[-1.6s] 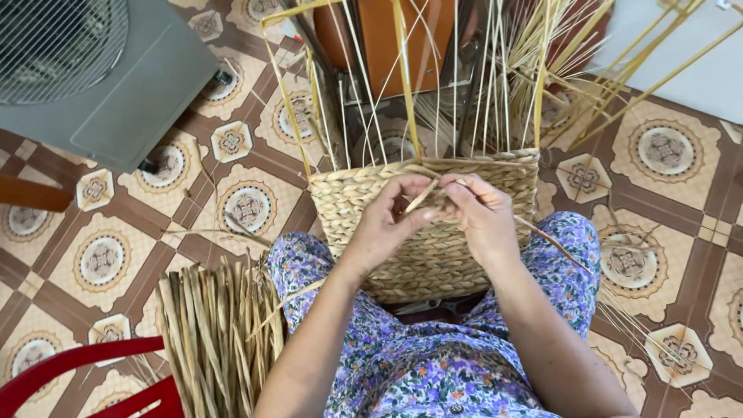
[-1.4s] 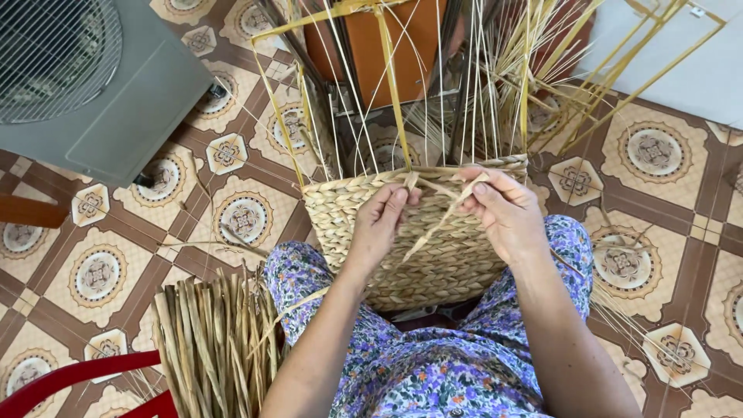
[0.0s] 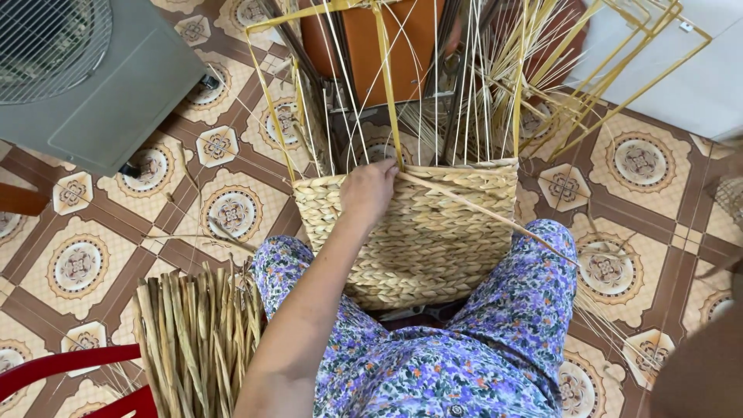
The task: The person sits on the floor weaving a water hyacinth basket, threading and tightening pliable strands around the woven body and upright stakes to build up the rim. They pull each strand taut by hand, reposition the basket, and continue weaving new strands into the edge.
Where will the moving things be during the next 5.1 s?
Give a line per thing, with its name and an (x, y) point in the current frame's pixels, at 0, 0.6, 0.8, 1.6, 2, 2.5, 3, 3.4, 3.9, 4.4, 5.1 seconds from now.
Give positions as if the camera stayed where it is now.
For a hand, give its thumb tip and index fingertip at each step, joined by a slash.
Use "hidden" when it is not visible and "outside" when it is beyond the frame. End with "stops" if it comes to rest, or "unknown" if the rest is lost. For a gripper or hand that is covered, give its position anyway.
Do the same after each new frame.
dried water hyacinth strand: (482, 211) (518, 189) (512, 191) (516, 187) hidden hidden hidden hidden hidden hidden hidden
left hand: (395, 166)/(394, 159) (395, 165)/(399, 177) (394, 162)/(397, 175) (402, 167)/(403, 146) (408, 159)/(413, 161) (421, 166)/(415, 156) (416, 152)/(424, 146) (421, 158)/(429, 158) (433, 163)/(433, 164) (425, 155)/(431, 160) (422, 144)/(430, 141)
right hand: (698, 189)/(695, 182) (412, 161)/(413, 160) (414, 157)/(413, 159) (442, 187)/(448, 175) (414, 162)/(410, 158) (422, 169)/(420, 165) (464, 170)/(473, 164) (445, 191)/(450, 184) (447, 163)/(444, 155) (483, 129)/(475, 129) (480, 173)/(500, 176)

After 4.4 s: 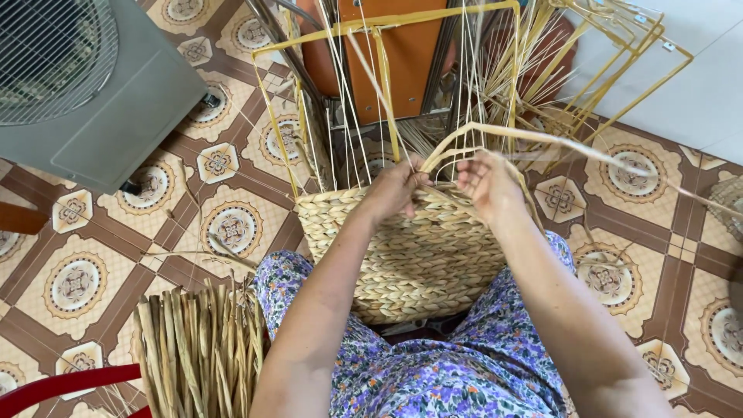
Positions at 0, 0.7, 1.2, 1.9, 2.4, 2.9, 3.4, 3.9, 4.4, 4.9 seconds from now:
left hand: (424, 171)/(431, 176) (421, 160)/(429, 157) (431, 163)/(433, 161) (441, 174)/(448, 181) (460, 179)/(464, 176) (453, 172)/(444, 163) (459, 175)/(457, 180) (457, 170)/(460, 173) (470, 172)/(471, 174) (469, 170)/(465, 162)
right hand: (480, 145)/(473, 145) (478, 188)/(497, 190) (452, 206)/(462, 199) (465, 161)/(461, 160) (478, 184)/(490, 172) (470, 211)/(478, 198) (483, 175)/(480, 168) (510, 145)/(506, 146) (498, 182)/(509, 172) (478, 205)/(493, 193)

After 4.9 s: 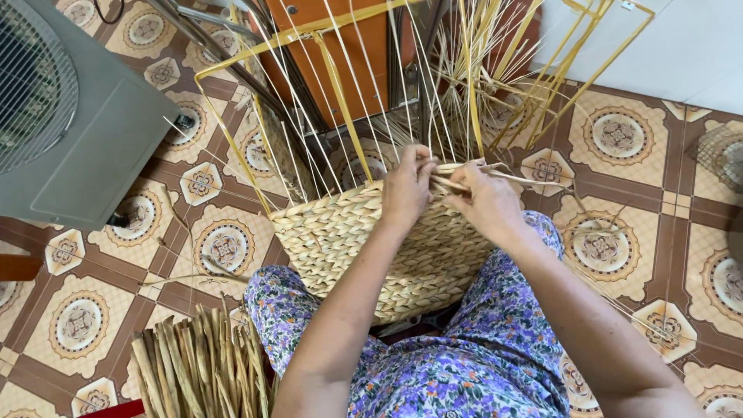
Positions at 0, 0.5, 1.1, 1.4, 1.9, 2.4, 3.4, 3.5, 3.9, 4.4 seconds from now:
woven water hyacinth basket with yellow frame: (381, 221) (381, 219) (382, 221) (380, 222) (396, 217) (407, 211) (384, 224) stops
dried water hyacinth strand: hidden hidden hidden hidden hidden hidden (269, 244) (281, 238) (390, 252) (604, 216)
dried water hyacinth strand: hidden hidden hidden hidden hidden hidden (229, 246) (242, 244) (289, 338) (344, 315)
left hand: (436, 161)/(432, 153) (442, 167)/(440, 169) (448, 166)/(453, 165) (442, 163)/(451, 159) (228, 275)/(226, 262) (220, 319)/(219, 315) (258, 248)/(261, 245) (271, 245)/(274, 241) (343, 255)/(336, 250) (438, 176)/(436, 166)
right hand: (450, 194)/(463, 181) (455, 162)/(454, 154) (461, 170)/(468, 153) (462, 167)/(473, 163) (485, 164)/(484, 160) (502, 156)/(497, 156) (440, 189)/(435, 179) (417, 206)/(413, 189) (461, 195)/(456, 193) unknown

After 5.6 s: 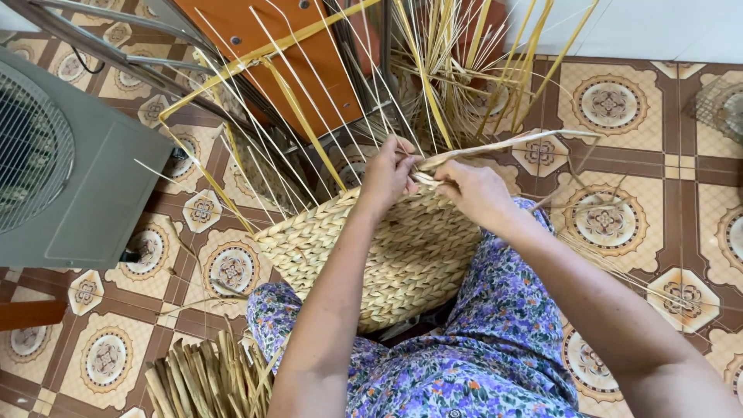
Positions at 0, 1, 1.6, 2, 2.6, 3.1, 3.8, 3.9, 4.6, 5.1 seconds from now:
woven water hyacinth basket with yellow frame: (367, 230) (365, 227) (369, 225) (368, 228) (369, 228) (366, 228) (394, 231) (398, 232) (389, 233) (370, 227)
dried water hyacinth strand: (511, 142) (474, 82) (510, 238) (547, 270) (536, 77) hidden hidden hidden hidden hidden
left hand: (412, 156)/(413, 154) (422, 152)/(426, 157) (428, 156)/(433, 153) (433, 150)/(432, 151) (437, 155)/(441, 154) (443, 154)/(451, 155) (453, 145)/(452, 142) (459, 148)/(462, 145) (462, 151)/(461, 150) (447, 146)/(447, 158)
right hand: (439, 189)/(443, 176) (466, 144)/(461, 145) (469, 160)/(474, 150) (462, 188)/(456, 171) (451, 135)/(448, 129) (459, 152)/(464, 130) (481, 179)/(484, 161) (493, 168)/(489, 154) (468, 130)/(473, 120) (463, 143)/(446, 129)

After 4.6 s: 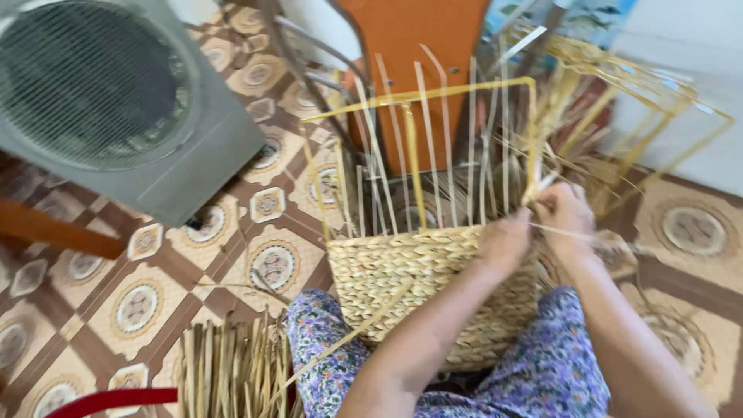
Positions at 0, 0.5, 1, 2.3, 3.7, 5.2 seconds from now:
woven water hyacinth basket with yellow frame: (430, 273) (414, 262) (420, 260) stops
left hand: (526, 221)/(524, 220) (511, 212)/(507, 222) (519, 216)/(520, 216) (547, 234)/(542, 206) (514, 207)/(511, 202) (501, 224)/(503, 207)
right hand: (536, 204)/(544, 196) (528, 214)/(515, 196) (549, 203)/(543, 190) (634, 182)/(614, 192) (526, 229)/(523, 211) (532, 217)/(536, 196)

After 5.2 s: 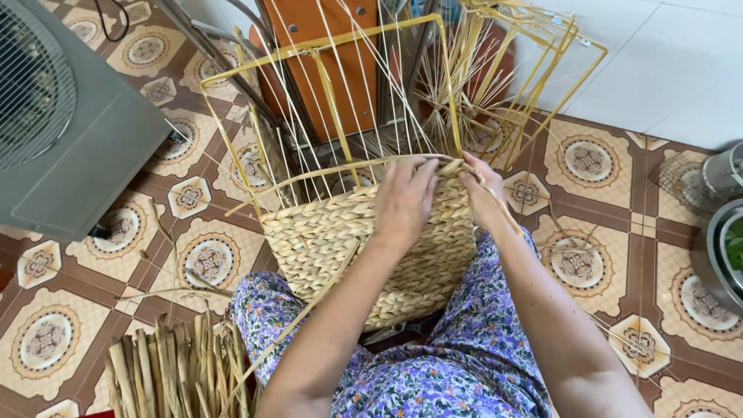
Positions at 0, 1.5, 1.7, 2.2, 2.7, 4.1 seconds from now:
left hand: (432, 180)/(432, 163) (446, 174)/(437, 177) (442, 165)/(437, 156) (463, 180)/(469, 168) (425, 176)/(419, 171) (433, 127)/(446, 126)
right hand: (462, 172)/(463, 151) (452, 164)/(452, 161) (459, 160)/(456, 159) (459, 163)/(446, 159) (453, 156)/(452, 153) (446, 158)/(441, 162)

